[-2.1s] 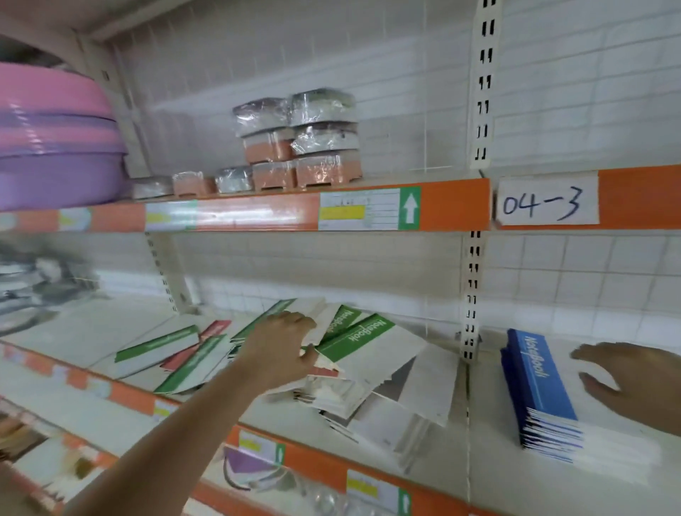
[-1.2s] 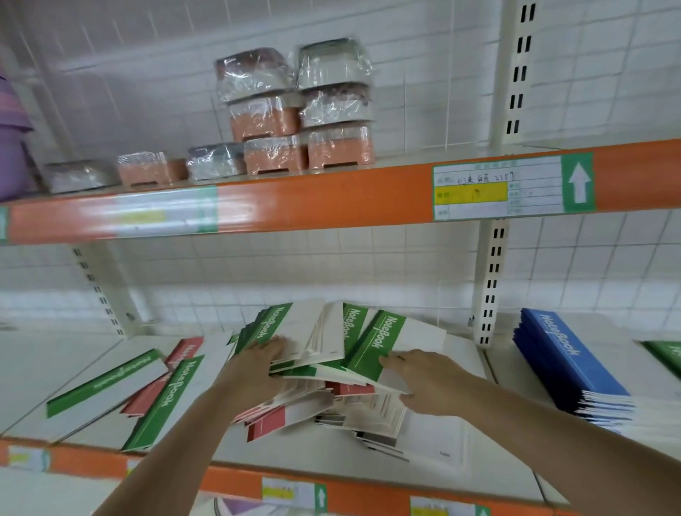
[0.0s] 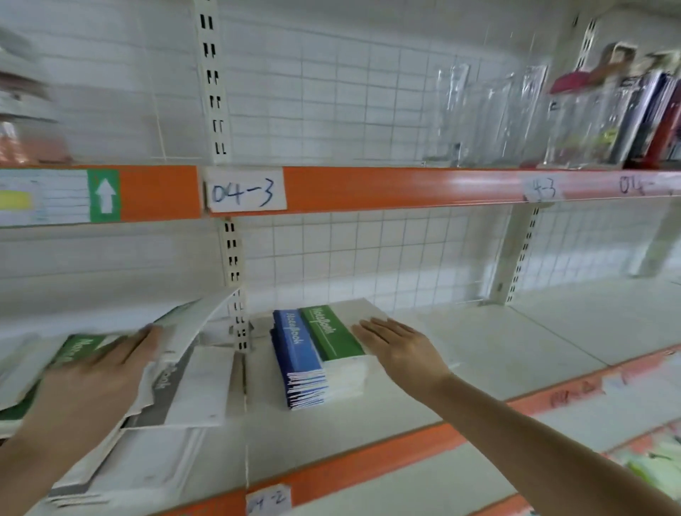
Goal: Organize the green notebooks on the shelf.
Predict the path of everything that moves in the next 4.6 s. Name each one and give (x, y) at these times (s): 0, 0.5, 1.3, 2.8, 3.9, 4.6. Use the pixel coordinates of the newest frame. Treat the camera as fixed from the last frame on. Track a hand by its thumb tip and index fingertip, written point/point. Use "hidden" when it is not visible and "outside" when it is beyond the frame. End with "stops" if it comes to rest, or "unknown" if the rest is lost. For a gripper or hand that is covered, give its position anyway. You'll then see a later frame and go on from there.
green and white notebook: (346, 329) (419, 335) (432, 333) hidden hidden hidden
green and white notebook: (185, 335) (379, 310) (427, 322) hidden (165, 356) (165, 356)
right hand: (383, 347)/(358, 331) (461, 371)/(431, 346) (442, 354)/(427, 334) (361, 341)/(346, 329) (42, 423)/(52, 380) outside

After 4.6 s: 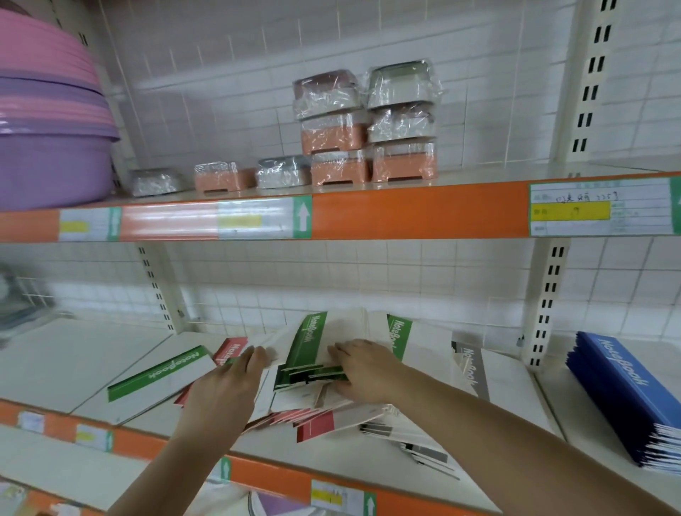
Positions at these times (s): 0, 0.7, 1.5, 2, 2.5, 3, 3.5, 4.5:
green and white notebook: (325, 339) (380, 353) outside outside outside hidden hidden hidden
green and white notebook: (264, 355) (310, 336) (603, 355) outside outside outside outside outside
left hand: (223, 404)/(262, 361) (256, 385)/(294, 337) (543, 374)/(583, 350) outside outside outside outside (445, 387)/(427, 387)
right hand: (332, 378)/(329, 344) (428, 389)/(392, 351) outside outside outside outside outside (611, 395)/(591, 368)

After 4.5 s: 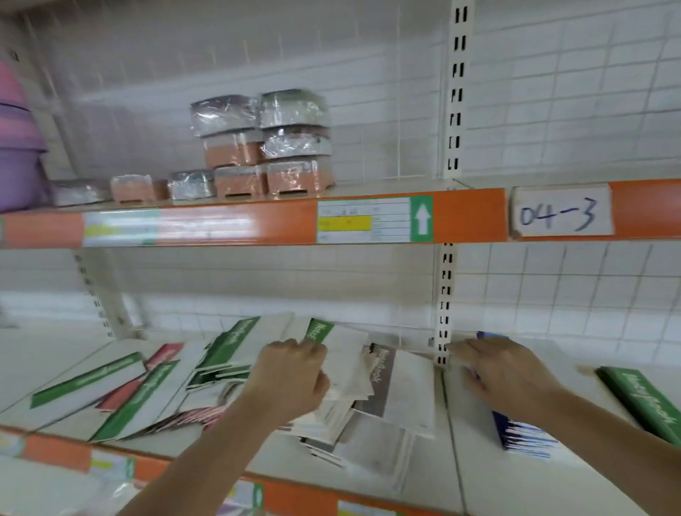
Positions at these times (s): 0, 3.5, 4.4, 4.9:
green and white notebook: (245, 340) (632, 344) outside (680, 419)
left hand: (318, 380)/(305, 381) (637, 375)/(622, 352) outside outside
right hand: (471, 385)/(455, 361) outside outside outside

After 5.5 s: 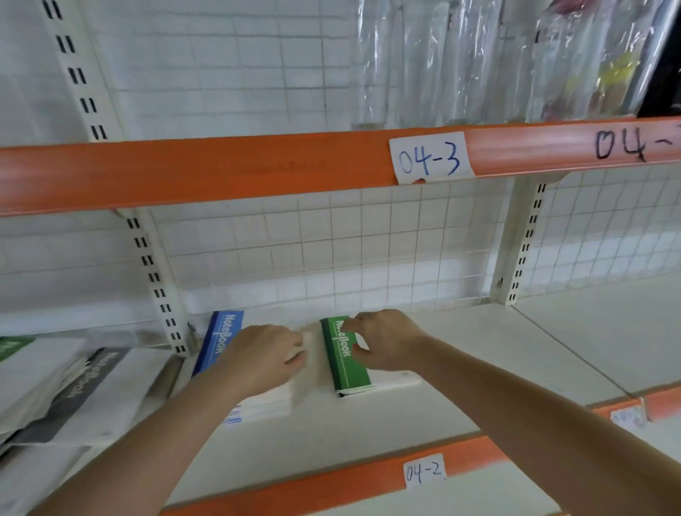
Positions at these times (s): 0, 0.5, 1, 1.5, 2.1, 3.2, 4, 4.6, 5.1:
green and white notebook: hidden hidden hidden hidden outside outside (230, 333) (362, 344) (376, 351)
green and white notebook: hidden outside outside outside outside outside (116, 330) (259, 331) (327, 339)
left hand: (307, 344)/(301, 343) (123, 373)/(119, 377) outside outside outside outside (53, 361)/(64, 350) (214, 371)/(233, 338) (290, 403)/(304, 357)
right hand: (347, 339)/(336, 321) (187, 358)/(181, 338) outside outside outside outside (281, 346)/(252, 336) (412, 381)/(372, 358) (389, 369)/(364, 351)

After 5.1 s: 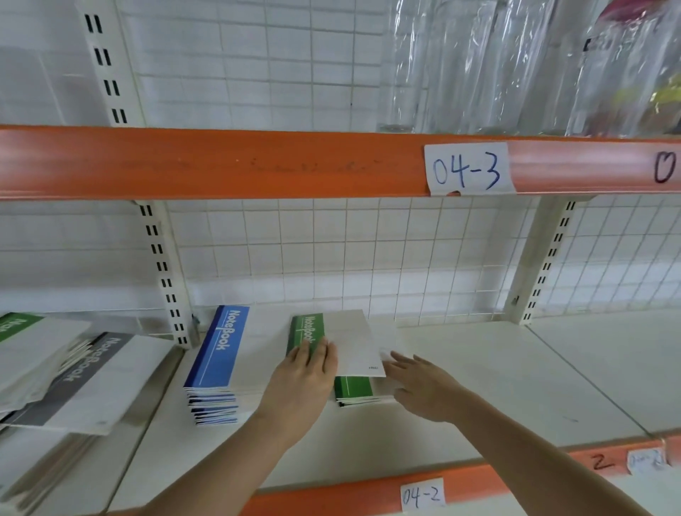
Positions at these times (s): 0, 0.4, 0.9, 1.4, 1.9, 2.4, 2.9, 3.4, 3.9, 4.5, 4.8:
green and white notebook: (335, 344) (375, 357) (370, 358) stops
green and white notebook: hidden hidden (8, 358) (8, 358) (8, 358) (8, 358) outside outside outside (172, 350) (304, 340)
green and white notebook: hidden hidden hidden outside outside outside outside outside outside (43, 336) (147, 330)
left hand: (293, 409)/(311, 362) (366, 387)/(372, 355) (351, 372)/(347, 361) (123, 372)/(144, 350) outside outside outside outside outside outside (51, 375)/(104, 339)
right hand: (397, 382)/(373, 361) (450, 375)/(423, 356) (422, 367)/(398, 346) (261, 350)/(237, 321) (43, 368)/(38, 335) outside outside outside outside (192, 381)/(174, 362) (349, 365)/(318, 344)

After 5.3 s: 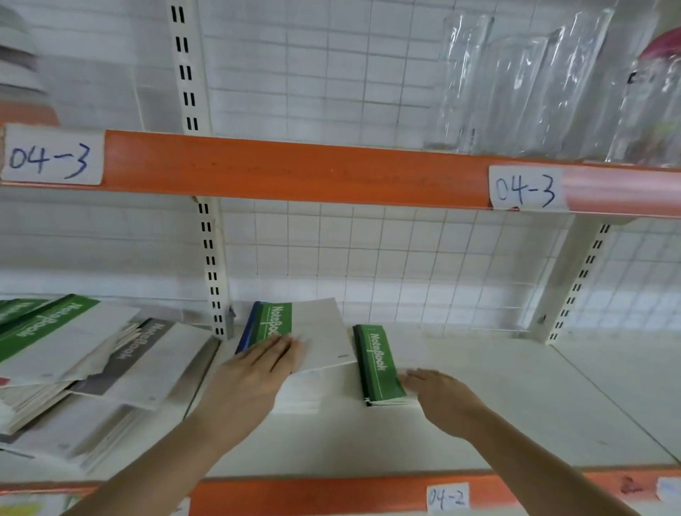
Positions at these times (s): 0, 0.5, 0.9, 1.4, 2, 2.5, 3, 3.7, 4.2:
green and white notebook: (397, 362) (421, 376) hidden hidden hidden hidden hidden hidden hidden
green and white notebook: (302, 335) (374, 353) (400, 360) (390, 360) stops
green and white notebook: (58, 335) (58, 335) (58, 335) (58, 335) (58, 335) (58, 335) (71, 336) (100, 364) (139, 314)
green and white notebook: hidden hidden hidden hidden hidden hidden hidden (1, 340) (29, 342)
left hand: (266, 369)/(300, 349) (352, 384)/(369, 364) (399, 394)/(400, 366) (384, 376)/(377, 368) (125, 372)/(128, 370) outside outside outside/(13, 313) outside/(37, 349)
right hand: (424, 385)/(392, 364) (443, 375)/(420, 355) (478, 381)/(452, 357) (458, 368)/(435, 343) (329, 386)/(294, 350) (128, 350)/(115, 324) (20, 384)/(24, 334) (56, 332)/(31, 301) (93, 333)/(120, 301)

